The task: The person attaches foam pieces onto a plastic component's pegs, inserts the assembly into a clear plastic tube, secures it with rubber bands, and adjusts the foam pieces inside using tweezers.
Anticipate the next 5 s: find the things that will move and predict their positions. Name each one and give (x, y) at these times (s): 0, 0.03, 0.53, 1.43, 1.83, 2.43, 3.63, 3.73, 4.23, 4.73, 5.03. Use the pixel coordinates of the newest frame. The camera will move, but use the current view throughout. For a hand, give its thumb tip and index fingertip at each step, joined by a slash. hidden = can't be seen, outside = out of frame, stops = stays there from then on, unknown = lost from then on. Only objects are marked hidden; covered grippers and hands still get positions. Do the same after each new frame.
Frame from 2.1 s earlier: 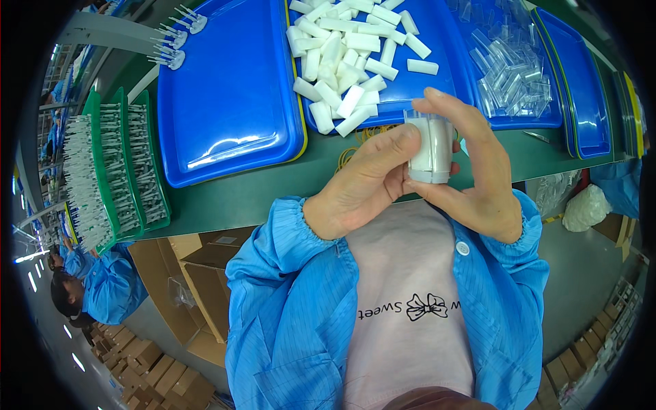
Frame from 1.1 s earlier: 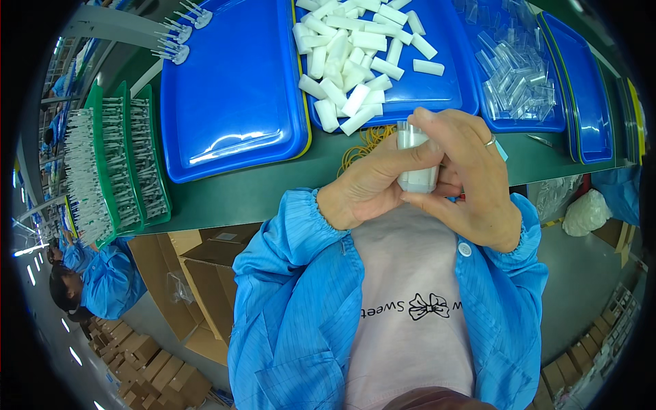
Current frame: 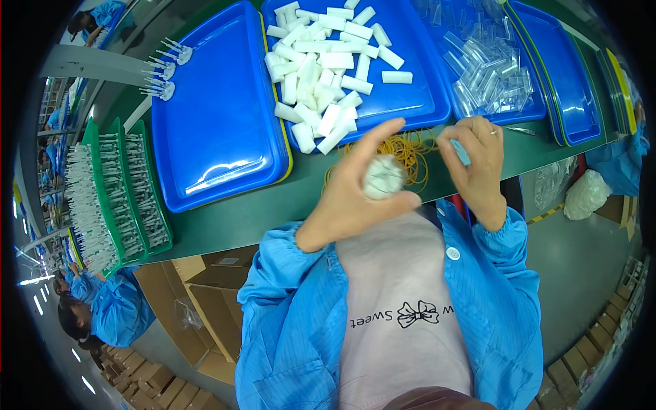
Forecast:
foam assembly in clear tube: (382, 177) (394, 178) (415, 146) (394, 147) (391, 177) (372, 134) (400, 176) stops
yellow rubber band: hidden hidden hidden (412, 159) (374, 193) (374, 128) (403, 186) (402, 187) (392, 180) stops
metal tweezers: (521, 130) (521, 130) (521, 130) (521, 130) (521, 130) (521, 130) (491, 138) (480, 132) (476, 138) (461, 125) (471, 140)
left hand: (411, 196)/(399, 126) (420, 203)/(406, 127) (421, 161)/(412, 138) (412, 160)/(369, 85) (345, 150)/(389, 93) (349, 112)/(390, 104) (405, 183)/(410, 144) (405, 183)/(410, 143) (396, 177)/(399, 140) (407, 191)/(399, 140) (403, 190)/(400, 146)
right hand: (444, 140)/(447, 139) (443, 143)/(447, 141) (404, 207)/(405, 202) (409, 174)/(390, 115) (388, 208)/(384, 160) (526, 141)/(528, 134) (482, 143)/(463, 137) (461, 144)/(445, 141) (451, 148)/(440, 144) (448, 137)/(435, 138) (431, 153)/(428, 149)

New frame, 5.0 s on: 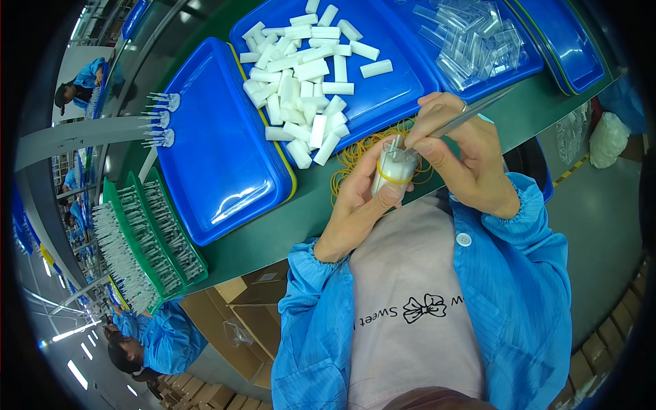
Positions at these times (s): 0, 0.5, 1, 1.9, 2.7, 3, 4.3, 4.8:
foam assembly in clear tube: (394, 172) (399, 180) (393, 183) (386, 185) (375, 185) (385, 174) (394, 186) (396, 192)
yellow rubber band: (393, 178) (400, 187) (394, 188) (386, 191) (374, 192) (385, 174) (395, 187) (397, 192)
metal tweezers: (458, 120) (460, 109) (454, 102) (445, 101) (465, 97) (454, 91) (434, 108) (444, 115)
left hand: (402, 187)/(394, 140) (396, 184)/(405, 144) (375, 168)/(413, 155) (360, 165)/(408, 156) (346, 157)/(403, 146) (349, 150)/(399, 142) (365, 160)/(410, 152) (357, 155)/(423, 164)
right hand: (417, 146)/(415, 141) (432, 143)/(423, 143) (441, 123)/(427, 128) (439, 120)/(424, 131) (440, 120)/(429, 118) (436, 114)/(425, 114) (425, 131)/(415, 136) (430, 138)/(419, 139)

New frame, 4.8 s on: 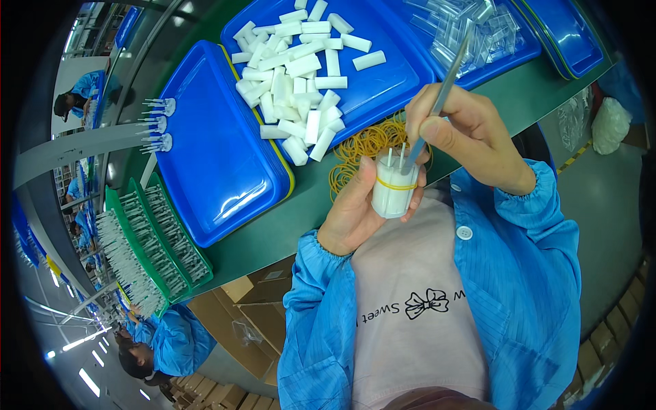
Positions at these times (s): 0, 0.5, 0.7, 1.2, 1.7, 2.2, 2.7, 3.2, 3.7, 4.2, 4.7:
foam assembly in clear tube: (394, 186) (392, 181) (393, 172) (413, 180) (409, 177) (395, 164) (400, 173) (399, 167) (383, 166) (376, 165) (362, 166)
yellow rubber band: (395, 186) (392, 178) (392, 171) (409, 178) (403, 171) (395, 151) (405, 155) (412, 148) (407, 150) (409, 146) (404, 141)
metal tweezers: (439, 104) (490, 84) (510, 86) (480, 97) (518, 108) (524, 90) stops
left hand: (352, 150)/(421, 155) (350, 144)/(411, 141) (356, 137)/(418, 139) (376, 145)/(429, 143) (361, 139)/(427, 140) (381, 155)/(401, 128) (387, 159)/(414, 132) (398, 157)/(420, 131) (391, 156)/(414, 130) (395, 145)/(416, 130) (392, 150)/(411, 121)
right hand: (425, 128)/(414, 129) (477, 96)/(463, 97) (492, 98)/(481, 94) (473, 105)/(454, 111) (482, 111)/(473, 107) (543, 91)/(541, 57) (414, 195)/(403, 133) (416, 190)/(408, 126) (412, 192)/(403, 124) (417, 188)/(406, 121) (416, 189)/(406, 123)

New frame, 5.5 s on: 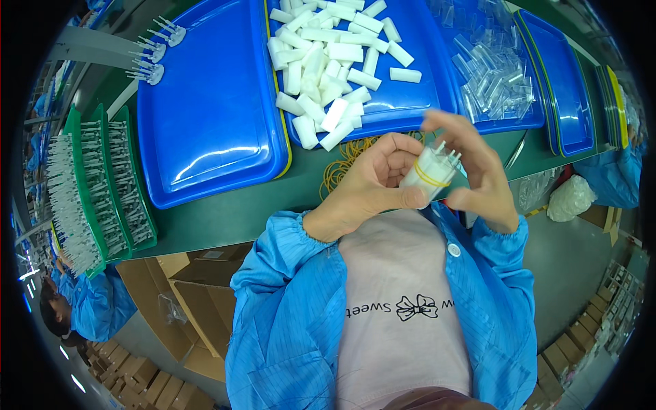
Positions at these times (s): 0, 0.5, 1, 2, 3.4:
foam assembly in clear tube: (429, 175) outside outside outside outside
plastic base with pegs: (150, 74) (150, 74) (145, 72) (337, 248) (365, 219)
white foam piece: hidden hidden hidden (456, 154) (413, 168)
left hand: (430, 196)/(428, 148) (256, 209)/(244, 169) (172, 85)/(166, 75) (312, 249)/(301, 228) (347, 233)/(345, 218)
right hand: (444, 201)/(434, 128) outside outside (480, 152)/(458, 147) (436, 150)/(423, 151)

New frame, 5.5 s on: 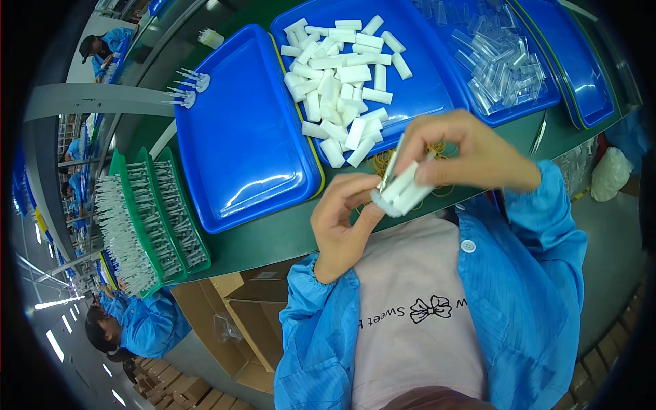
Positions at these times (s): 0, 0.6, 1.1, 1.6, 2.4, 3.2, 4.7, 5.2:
plastic base with pegs: (390, 197) (381, 181) (386, 186) (390, 184) (384, 186) (389, 192) (364, 219) (385, 219)
white foam piece: (412, 195) (393, 169) (400, 176) (408, 171) (400, 168) (406, 174) (384, 204) (403, 207)
white foam piece: (402, 66) (413, 75) (418, 115) (393, 163) hidden hidden hidden hidden
white foam piece: hidden (386, 68) (386, 68) (386, 68) (409, 104) (408, 129) hidden hidden
white foam piece: hidden hidden hidden hidden hidden hidden (382, 119) (397, 150)
left hand: (383, 205)/(371, 178) (372, 193)/(369, 177) (380, 198)/(382, 183) (388, 200)/(377, 177) (378, 195)/(378, 177) (387, 201)/(395, 190) (355, 230)/(358, 218) (376, 237)/(388, 228)
right hand: (415, 173)/(405, 163) (424, 67)/(417, 70) (424, 101)/(415, 101) (402, 120)/(393, 112) (424, 97)/(411, 95) (419, 111)/(401, 104) (391, 111)/(382, 110) (397, 142)/(390, 127)

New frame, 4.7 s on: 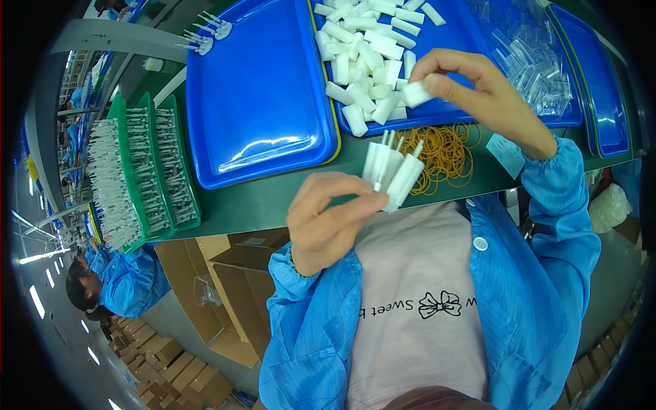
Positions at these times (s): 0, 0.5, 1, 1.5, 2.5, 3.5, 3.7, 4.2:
plastic base with pegs: (380, 195) (402, 198) (406, 205) (415, 192) (404, 175) (399, 172) (401, 177) (396, 174)
white foam piece: (404, 181) (422, 188) (436, 196) hidden hidden hidden hidden hidden
white foam piece: (417, 93) (431, 127) (422, 179) hidden hidden hidden hidden hidden
clear plastic tube piece: hidden hidden hidden hidden (509, 71) (482, 140) (480, 140) (448, 143)
left hand: (367, 205)/(376, 192) (388, 216)/(406, 208) (393, 220)/(413, 211) (433, 223)/(397, 120) (381, 142)/(416, 126) (421, 184)/(399, 146) (427, 191)/(406, 149) (430, 196)/(408, 152)
right hand: (429, 87)/(417, 85) (434, 118)/(424, 103) (433, 174)/(441, 161) (426, 182)/(435, 171) (507, 84)/(512, 64) (480, 160)/(497, 107) (485, 152)/(494, 114) (466, 117)/(469, 111)

